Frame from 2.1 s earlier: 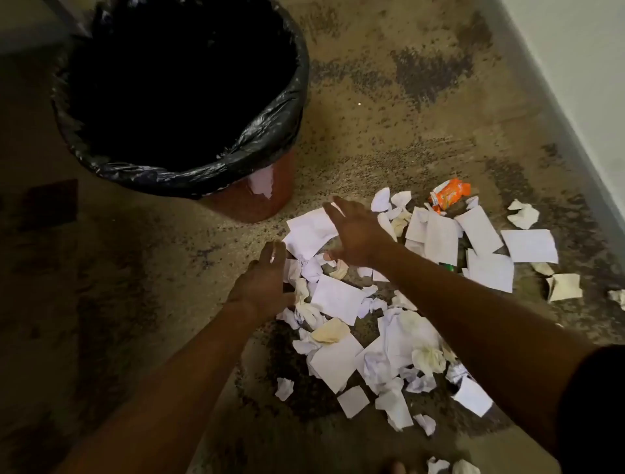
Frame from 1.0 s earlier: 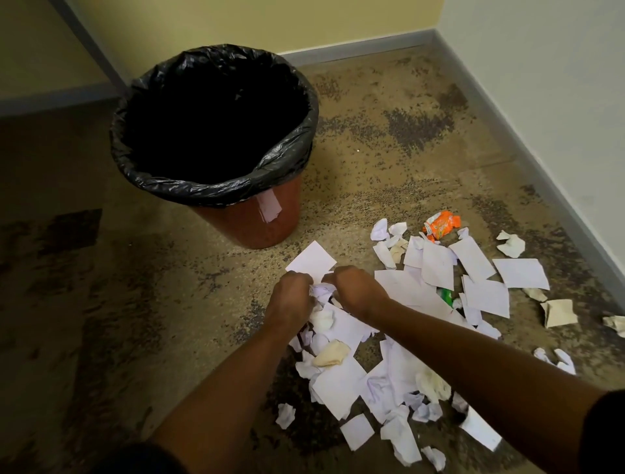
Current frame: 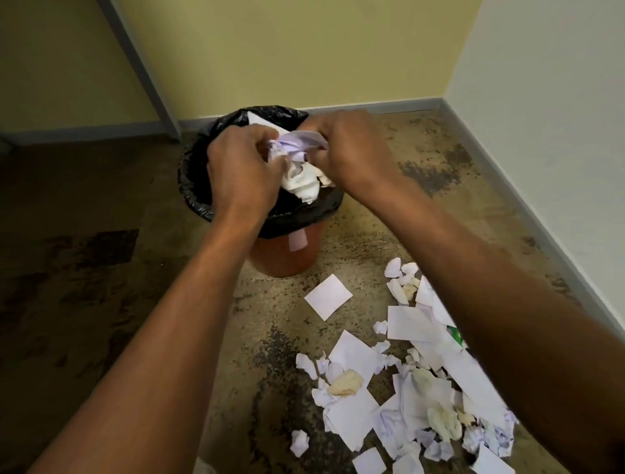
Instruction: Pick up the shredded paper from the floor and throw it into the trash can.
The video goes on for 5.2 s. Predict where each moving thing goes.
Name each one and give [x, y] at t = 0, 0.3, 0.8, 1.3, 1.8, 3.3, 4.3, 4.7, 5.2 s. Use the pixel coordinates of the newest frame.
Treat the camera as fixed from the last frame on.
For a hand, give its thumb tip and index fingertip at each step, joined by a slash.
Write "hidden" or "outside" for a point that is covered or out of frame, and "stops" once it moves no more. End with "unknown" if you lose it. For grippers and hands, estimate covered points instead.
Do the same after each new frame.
bunch of white and cream paper scraps: [297, 162] [258, 182] hidden hidden hidden hidden hidden hidden hidden
bunch of crumpled white paper: [352, 358] [352, 358] [352, 358] [352, 358] [342, 361] [343, 349] [290, 162] [284, 209] hidden
left hand: [279, 153]/[269, 131] [243, 180]/[218, 149] [272, 182]/[265, 142] [346, 280]/[356, 267] [316, 353]/[335, 298] [336, 352]/[335, 345] [270, 164]/[279, 166] [262, 189]/[259, 176] [332, 306]/[335, 286]
right hand: [302, 154]/[294, 146] [276, 177]/[265, 165] [303, 178]/[295, 154] [358, 261]/[351, 255] [353, 385]/[335, 324] [352, 350]/[344, 337] [301, 162]/[302, 140] [286, 196]/[283, 151] [345, 268]/[343, 266]

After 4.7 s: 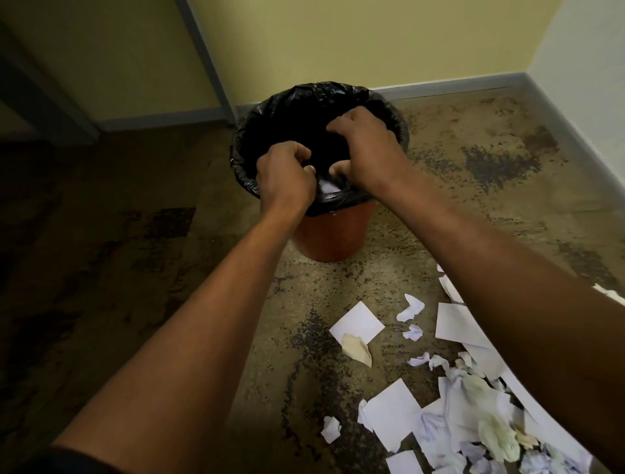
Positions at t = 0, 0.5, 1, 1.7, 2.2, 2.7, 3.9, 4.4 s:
bunch of paper squares and scraps: [392, 413] [392, 413] [382, 416] [374, 346] [377, 342] [383, 342] [396, 120] [328, 154]
left hand: [308, 163]/[305, 150] [375, 291]/[379, 270] [324, 457]/[361, 386] [349, 369]/[365, 308] [360, 357]/[364, 322] [376, 345]/[379, 344] [388, 116]/[393, 90] [332, 173]/[326, 148]
right hand: [333, 172]/[332, 124] [392, 251]/[390, 249] outside/[369, 421] [401, 377]/[378, 348] [403, 350]/[387, 337] [388, 343]/[386, 335] [390, 102]/[389, 85] [337, 159]/[340, 119]

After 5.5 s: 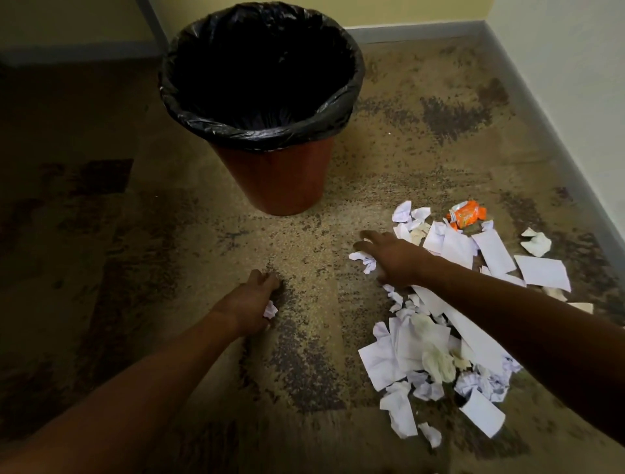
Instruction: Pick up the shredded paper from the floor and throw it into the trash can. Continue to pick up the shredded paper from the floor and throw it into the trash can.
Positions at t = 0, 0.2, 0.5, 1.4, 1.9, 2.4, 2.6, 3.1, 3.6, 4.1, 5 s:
small bunch of crumpled paper scraps: [364, 260] [362, 263] [368, 271] [366, 282] [365, 179] [284, 65] [264, 72] hidden hidden hidden hidden
left hand: [268, 324]/[276, 285] [275, 316]/[282, 291] [295, 303]/[300, 298] [364, 292]/[366, 283] [371, 190]/[368, 181] [280, 81]/[280, 55] [265, 94]/[273, 72] [358, 139]/[375, 122] [392, 391]/[437, 343] [391, 406]/[427, 403] [405, 369]/[417, 305]
right hand: [380, 281]/[357, 244] [379, 298]/[353, 257] [392, 298]/[363, 269] [373, 289]/[370, 278] [372, 194]/[369, 178] [291, 75]/[287, 49] [279, 84]/[270, 55] [387, 137]/[388, 96] [465, 415]/[475, 358] outside/[474, 440] [446, 393]/[473, 344]

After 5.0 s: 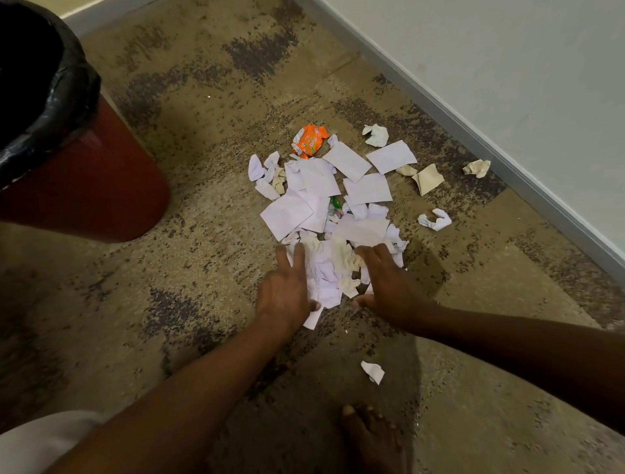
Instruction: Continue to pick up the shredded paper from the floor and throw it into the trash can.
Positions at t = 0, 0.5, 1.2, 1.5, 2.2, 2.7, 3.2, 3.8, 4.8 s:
wad of crumpled white paper: [329, 272] [316, 267] [315, 258] [319, 251] [211, 108] outside outside hidden hidden
left hand: [317, 305]/[297, 246] [310, 294]/[293, 244] [306, 265]/[305, 260] [312, 254]/[311, 254] [185, 110]/[177, 111] outside outside [177, 190]/[183, 160] [317, 314]/[337, 292]
right hand: [353, 304]/[354, 251] [333, 286]/[321, 233] [317, 278]/[317, 257] [307, 258]/[314, 257] [184, 122]/[178, 111] outside outside [221, 189]/[203, 177] [391, 329]/[368, 316]

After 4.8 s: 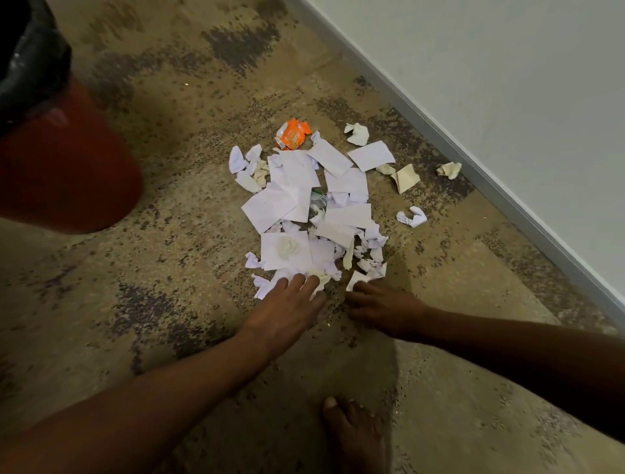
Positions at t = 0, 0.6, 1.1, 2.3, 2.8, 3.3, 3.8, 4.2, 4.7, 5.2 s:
bunch of folded and torn white paper: [303, 259] [306, 260] [307, 260] [212, 122] outside outside hidden hidden hidden hidden
bunch of white paper sheets and scraps: hidden hidden hidden [294, 277] [294, 277] [294, 277] [294, 277] [294, 277] [294, 277] [296, 261]
left hand: [301, 307]/[321, 285] [282, 298]/[287, 229] [288, 281]/[292, 248] [178, 152]/[166, 103] outside outside outside [115, 136]/[88, 100] [282, 333]/[273, 251] [286, 294]/[259, 236]
right hand: [372, 321]/[350, 310] [355, 275]/[333, 235] [333, 264]/[308, 242] [232, 131]/[215, 106] outside outside outside [132, 114]/[121, 107] [343, 300]/[324, 241] [312, 285]/[312, 218]

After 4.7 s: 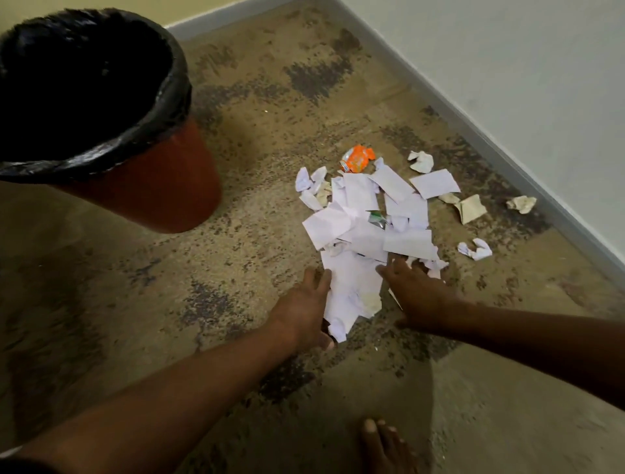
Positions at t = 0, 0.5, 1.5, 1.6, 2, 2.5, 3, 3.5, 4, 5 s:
bunch of white paper sheets and scraps: [350, 293] [349, 279] [341, 263] [341, 262] [345, 261] [336, 190] outside [61, 90] [57, 132] hidden
left hand: [330, 348]/[328, 267] [337, 310]/[317, 251] [342, 274]/[333, 262] [342, 271]/[335, 265] [344, 259]/[342, 260] [333, 197]/[328, 194] [123, 14]/[134, 22] [12, 100]/[22, 93] [52, 121]/[22, 82] [320, 249]/[317, 190]
right hand: [394, 325]/[380, 263] [363, 304]/[369, 238] [346, 291]/[340, 262] [345, 288]/[340, 268] [346, 273]/[345, 263] [338, 212]/[334, 200] [133, 26]/[142, 22] [106, 111]/[96, 80] [115, 97]/[89, 48] [392, 253]/[396, 193]

